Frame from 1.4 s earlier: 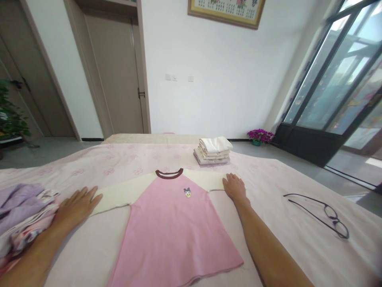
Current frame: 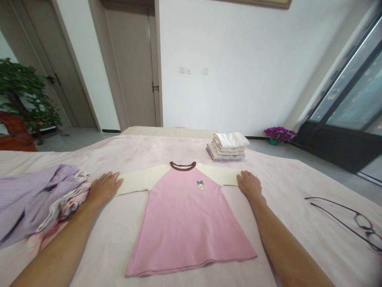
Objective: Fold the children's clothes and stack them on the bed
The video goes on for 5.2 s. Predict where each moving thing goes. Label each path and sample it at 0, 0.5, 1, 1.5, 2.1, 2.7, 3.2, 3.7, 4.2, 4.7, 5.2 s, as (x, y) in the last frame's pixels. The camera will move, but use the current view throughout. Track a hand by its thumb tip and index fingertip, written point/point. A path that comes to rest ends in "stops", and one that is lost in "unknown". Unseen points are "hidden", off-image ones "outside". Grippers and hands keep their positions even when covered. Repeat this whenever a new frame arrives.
right hand: (239, 175)/(241, 176) (239, 175)/(241, 176) (227, 170)/(223, 165) (202, 164)/(203, 164) (203, 166)/(205, 164) (206, 215)/(205, 198) (229, 219)/(231, 204) (236, 221)/(237, 210) (221, 236)/(213, 222) (186, 221)/(184, 201) (155, 262)/(149, 254)

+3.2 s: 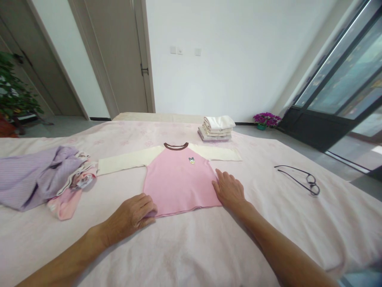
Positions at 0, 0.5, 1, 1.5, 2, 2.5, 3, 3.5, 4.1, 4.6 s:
left hand: (155, 217)/(153, 215) (151, 216)/(148, 218) (155, 217)/(149, 221) (155, 200)/(154, 205) (155, 205)/(149, 217) (167, 176)/(165, 164) (164, 177)/(163, 166) (144, 161)/(146, 158) (106, 163)/(106, 156) (132, 151)/(127, 144)
right hand: (214, 181)/(216, 171) (219, 182)/(220, 175) (207, 190)/(201, 183) (180, 183)/(178, 169) (158, 205)/(152, 203) unknown

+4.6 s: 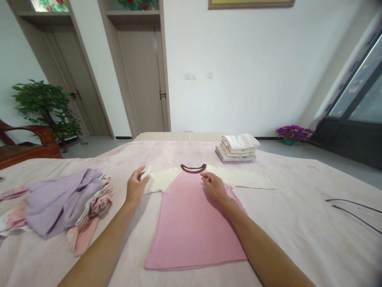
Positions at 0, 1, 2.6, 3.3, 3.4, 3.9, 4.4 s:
pink child's shirt with cream sleeves: (193, 208) (193, 208) (203, 206) stops
left hand: (149, 176)/(145, 168) (153, 241)/(151, 245) unknown

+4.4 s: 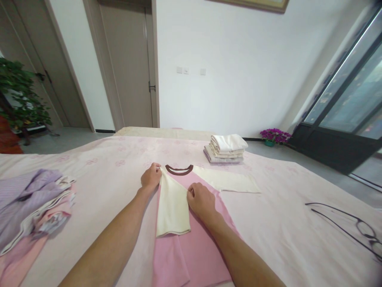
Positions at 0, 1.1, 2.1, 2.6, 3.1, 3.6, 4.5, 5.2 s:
left hand: (159, 170)/(160, 168) (161, 171)/(162, 168) (162, 173)/(160, 166) (175, 189)/(167, 177) (175, 188)/(164, 177) (173, 183)/(164, 174) stops
right hand: (192, 192)/(191, 193) (178, 205)/(177, 189) (181, 207)/(182, 191) (182, 206)/(185, 189) (182, 205)/(186, 188) (183, 205)/(186, 189) (167, 246)/(157, 234) outside/(150, 264)

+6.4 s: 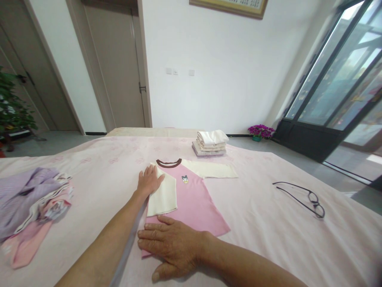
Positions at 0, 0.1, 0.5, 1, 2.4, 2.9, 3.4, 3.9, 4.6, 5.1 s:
left hand: (163, 175)/(155, 167) (163, 175)/(155, 167) (162, 175)/(155, 167) (161, 174)/(157, 169) (169, 178)/(168, 175) (158, 169)/(159, 165) (164, 169)/(164, 164) (184, 196)/(189, 196) (191, 198)/(190, 202) (188, 202)/(189, 206)
right hand: (152, 280)/(138, 244) (153, 282)/(138, 246) (153, 271)/(146, 262) (212, 172)/(213, 167) (205, 193)/(205, 182) (203, 207)/(198, 193) (191, 204)/(188, 197) (188, 166)/(187, 166) (187, 165)/(184, 157) (184, 161)/(184, 158)

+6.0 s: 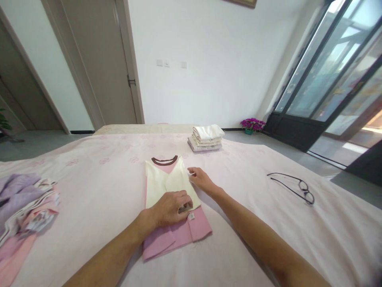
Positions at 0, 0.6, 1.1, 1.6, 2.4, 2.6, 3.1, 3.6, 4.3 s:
left hand: (186, 211)/(190, 208) (171, 242)/(172, 243) (169, 249)/(172, 247) (166, 218)/(165, 226) (162, 176)/(164, 172) (149, 166)/(149, 163) (152, 166)/(152, 158) (185, 168)/(186, 162) (186, 169)/(182, 159)
right hand: (191, 177)/(188, 170) (191, 217)/(185, 219) (194, 228)/(188, 229) (188, 214)/(182, 211) (183, 210)/(182, 210) (183, 208)/(182, 210) stops

